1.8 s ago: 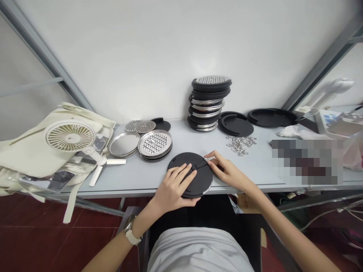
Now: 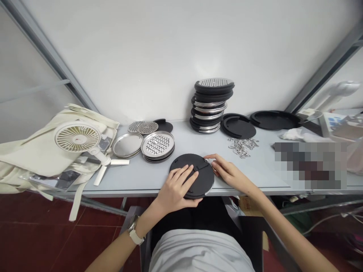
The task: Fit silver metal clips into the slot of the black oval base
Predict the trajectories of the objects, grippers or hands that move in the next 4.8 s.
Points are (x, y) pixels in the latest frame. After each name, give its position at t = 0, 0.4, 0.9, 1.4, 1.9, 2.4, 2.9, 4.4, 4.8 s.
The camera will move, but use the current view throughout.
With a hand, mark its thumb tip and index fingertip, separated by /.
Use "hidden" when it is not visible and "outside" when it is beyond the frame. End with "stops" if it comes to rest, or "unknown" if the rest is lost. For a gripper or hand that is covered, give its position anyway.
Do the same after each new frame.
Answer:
right hand: (213, 162)/(205, 160) (210, 166)/(206, 161) (211, 167)/(209, 163) (212, 165)/(209, 163) (212, 165)/(206, 162) (212, 163)/(208, 163) (213, 163)/(213, 165) (214, 160)/(209, 158) (214, 161)/(209, 157)

